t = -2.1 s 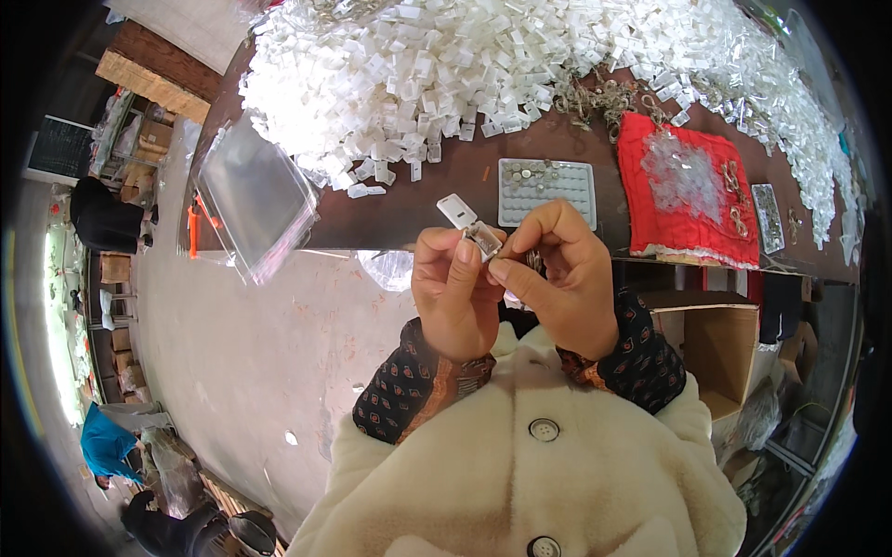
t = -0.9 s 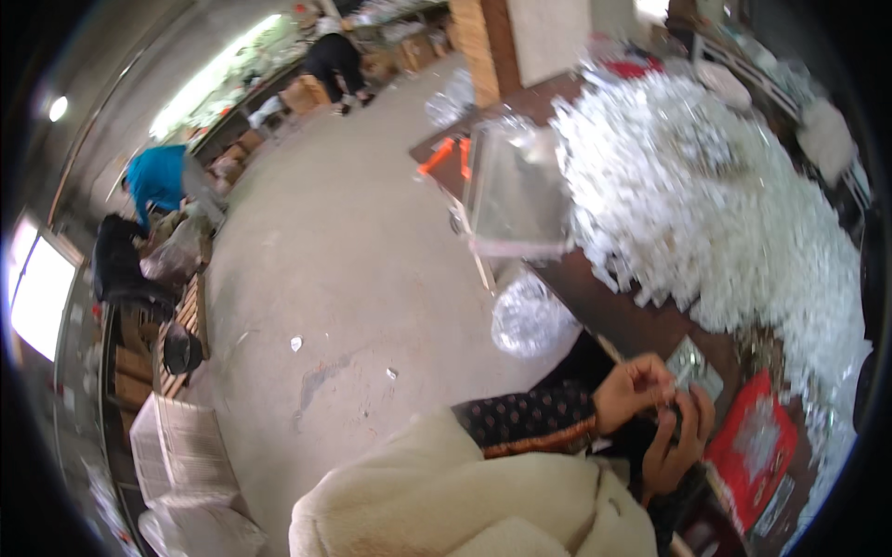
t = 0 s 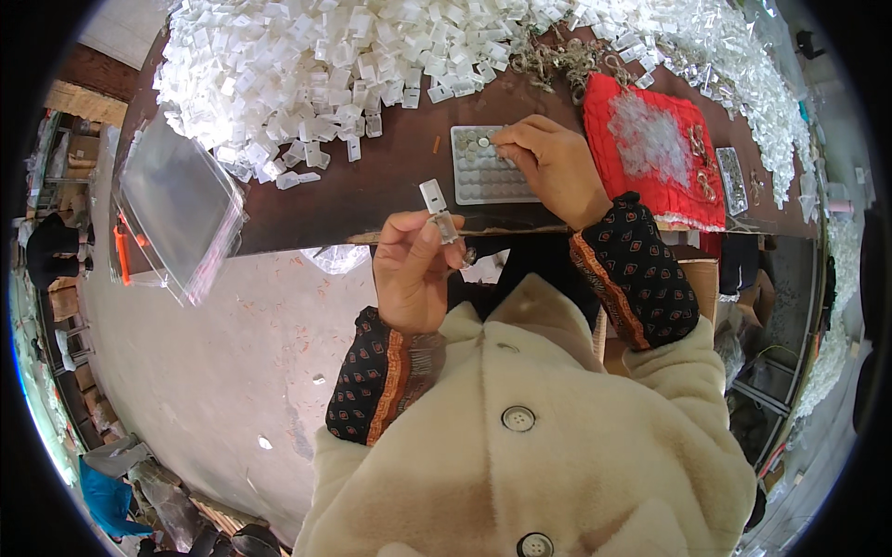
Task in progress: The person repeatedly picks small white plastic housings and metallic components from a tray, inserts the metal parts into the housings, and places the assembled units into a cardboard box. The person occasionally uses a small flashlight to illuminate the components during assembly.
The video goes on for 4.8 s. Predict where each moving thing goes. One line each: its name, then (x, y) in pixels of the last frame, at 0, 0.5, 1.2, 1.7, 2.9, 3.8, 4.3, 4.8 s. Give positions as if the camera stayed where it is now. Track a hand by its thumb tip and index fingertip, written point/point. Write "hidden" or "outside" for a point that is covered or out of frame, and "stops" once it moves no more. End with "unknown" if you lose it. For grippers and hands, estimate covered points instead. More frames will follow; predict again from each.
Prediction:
white plastic housing with metal key clasp: (439, 212) (439, 209) (454, 194) (416, 217) (414, 204) (437, 174) (453, 193) (461, 191)
left hand: (421, 228)/(429, 217) (426, 227)/(423, 213) (443, 201)/(444, 196) (408, 251)/(404, 228) (402, 230)/(405, 215) (431, 187)/(433, 184) (443, 195)/(444, 192) (435, 183)/(458, 187)
right hand: (505, 150)/(500, 143) (483, 149)/(478, 142) (498, 138)/(488, 131) (463, 232)/(448, 217) (469, 223)/(447, 204) (504, 148)/(498, 139) (656, 130)/(660, 119) (804, 394)/(811, 404)

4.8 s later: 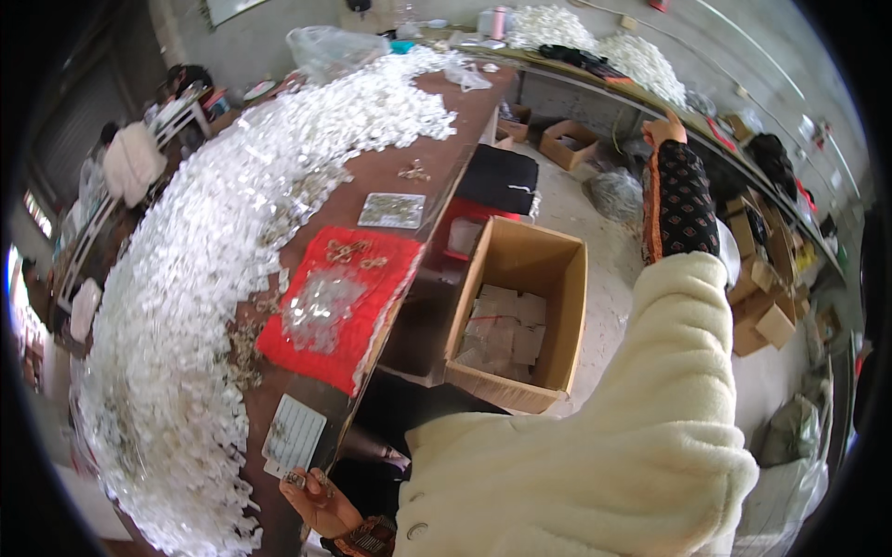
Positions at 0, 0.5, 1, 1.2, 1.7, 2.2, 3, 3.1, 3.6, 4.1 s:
white plastic housing with metal key clasp: (294, 479) (288, 476) (292, 469) (308, 469) (298, 478) (301, 475) (311, 481) (310, 484) (313, 484) (326, 467)
left hand: (281, 491)/(291, 479) (279, 487)/(281, 468) (282, 478)/(285, 456) (295, 488)/(295, 468) (311, 494)/(304, 483) (312, 491)/(305, 482) (308, 494)/(308, 481) (307, 494)/(309, 479) (310, 492)/(311, 469) (316, 478)/(319, 471)
right hand: (644, 122)/(657, 108) (633, 115)/(657, 107) (660, 127)/(661, 130) (608, 126)/(613, 117) (314, 468)/(273, 451) (312, 467)/(275, 462) (312, 476)/(296, 473) (317, 480)/(297, 482) (321, 481)/(302, 481) (338, 363)/(328, 358)

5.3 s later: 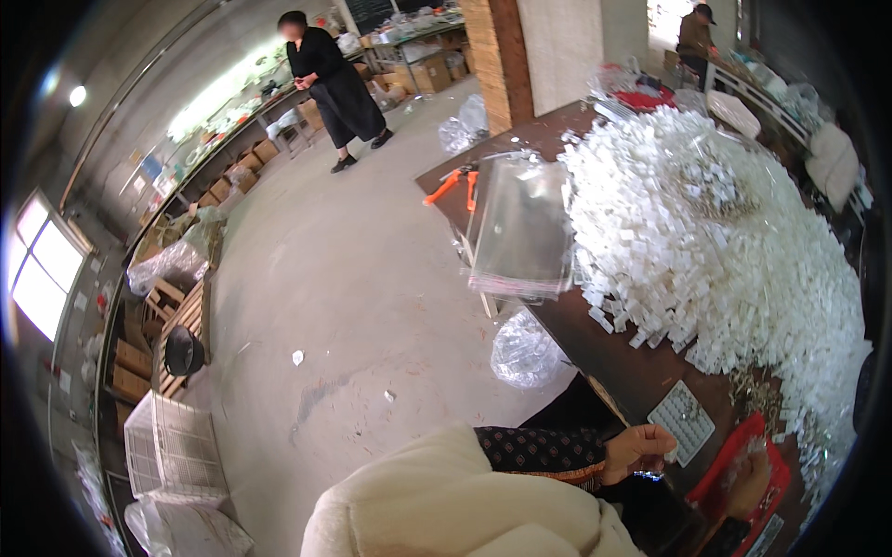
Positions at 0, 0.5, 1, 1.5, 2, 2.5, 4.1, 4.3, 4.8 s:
white plastic housing with metal key clasp: (670, 451) (668, 454) (664, 461) (665, 461) (666, 451) (652, 447) (634, 451) (594, 443) (553, 429)
left hand: (671, 443)/(668, 446) (670, 443)/(667, 444) (669, 447)/(667, 447) (671, 448)/(668, 447) (665, 445)/(664, 444) (653, 436)/(652, 434) (509, 354)/(506, 349) (302, 356)/(276, 347) (223, 530)/(248, 520)
right hand: (749, 462)/(749, 458) (763, 455)/(760, 449) (756, 465)/(763, 457) (743, 468)/(751, 456) (674, 455)/(683, 442) (660, 448)/(666, 436) (628, 460)/(642, 435) (586, 454)/(595, 427) (548, 441)/(549, 417)

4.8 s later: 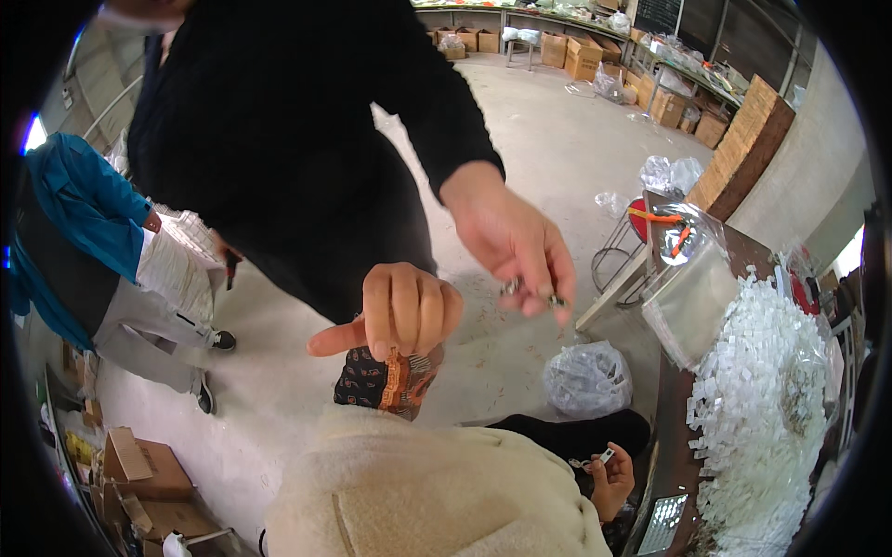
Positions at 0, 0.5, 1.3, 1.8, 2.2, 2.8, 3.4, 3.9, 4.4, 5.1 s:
white plastic housing with metal key clasp: (606, 455) (602, 462) (596, 463) (618, 544) (607, 547) (603, 539) (611, 539) (613, 537) (620, 524) (617, 529)
left hand: (311, 349)/(383, 366) (316, 347)/(393, 370) (527, 314)/(534, 354) (626, 534)/(620, 537) (618, 536)/(613, 539) (620, 527)/(607, 532) (624, 527)/(612, 534) (621, 527)/(614, 536) (629, 516)/(627, 520) (628, 524)/(621, 529)
right hand: (596, 462)/(610, 445) (594, 466)/(606, 450) (584, 467)/(598, 453) (607, 547)/(627, 551) (597, 551)/(618, 555) (593, 543)/(612, 547) (603, 553)/(614, 556) outside/(611, 556) outside outside

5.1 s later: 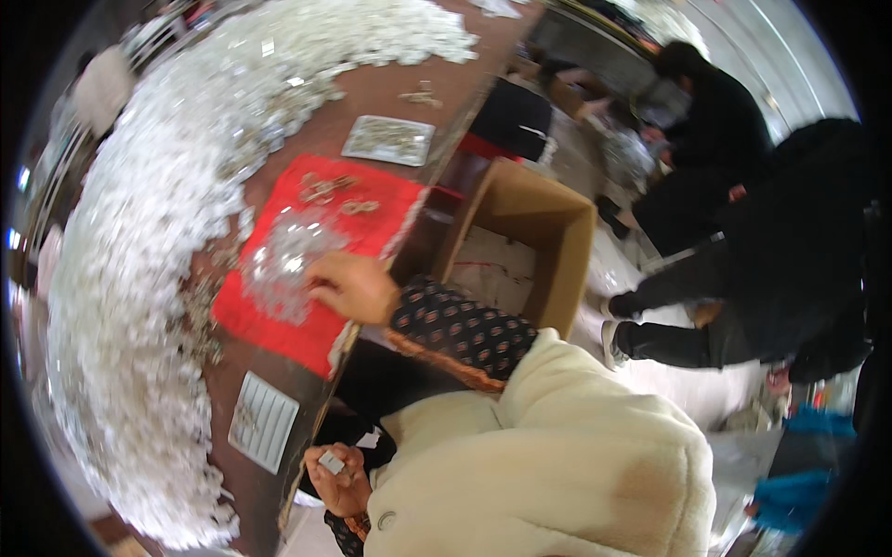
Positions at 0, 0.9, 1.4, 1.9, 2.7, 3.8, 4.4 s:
white plastic housing with metal key clasp: (332, 462) (345, 434) (348, 435) (365, 442) (325, 477) (321, 470) (297, 479)
metal key clasp with light insert: hidden hidden hidden hidden hidden (188, 199) (280, 471)
left hand: (318, 469)/(323, 451) (329, 435)/(336, 419) (332, 437)/(339, 420) (351, 450)/(354, 433) (319, 486)/(314, 462) (313, 480)/(316, 457) (294, 476)/(295, 466)
right hand: (318, 296)/(314, 281) (309, 304)/(311, 294) (307, 301)/(309, 291) (323, 279)/(320, 274) (306, 255)/(288, 255) (192, 204)/(189, 199) (293, 461)/(261, 464)

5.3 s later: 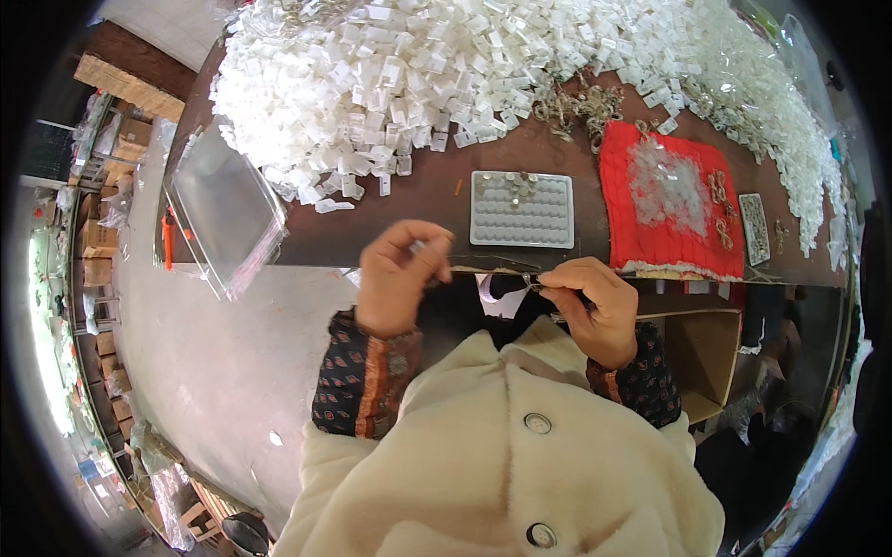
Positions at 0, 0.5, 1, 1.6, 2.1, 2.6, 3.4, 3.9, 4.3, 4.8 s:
white plastic housing with metal key clasp: hidden hidden (453, 276) (489, 302) (479, 307) (474, 312) (465, 309) (470, 315) hidden hidden
white hinged plastic housing: hidden (376, 157) (492, 261) (532, 278) (502, 281) (495, 290) (486, 276) (492, 283) (485, 276) (483, 259)
metal key clasp with light insert: (531, 284) (529, 278) (533, 272) (520, 302) (522, 295) (517, 301) (504, 296) (512, 304) (502, 297) (494, 279)
left hand: (446, 244)/(448, 238) (381, 161)/(376, 145) (482, 266)/(471, 243) (513, 309)/(516, 277) (507, 310)/(492, 286) (510, 317)/(489, 296) (496, 306)/(471, 289) (501, 311)/(477, 295) (482, 301)/(466, 284) (478, 278)/(471, 264)
right hand: (547, 287)/(547, 278) (545, 282)/(547, 272) (549, 282)/(538, 267) (548, 310)/(545, 299) (540, 303)/(541, 293) (534, 307)/(539, 299) (517, 316)/(517, 289) (526, 311)/(527, 291) (513, 310)/(525, 293) (539, 261)/(533, 243)

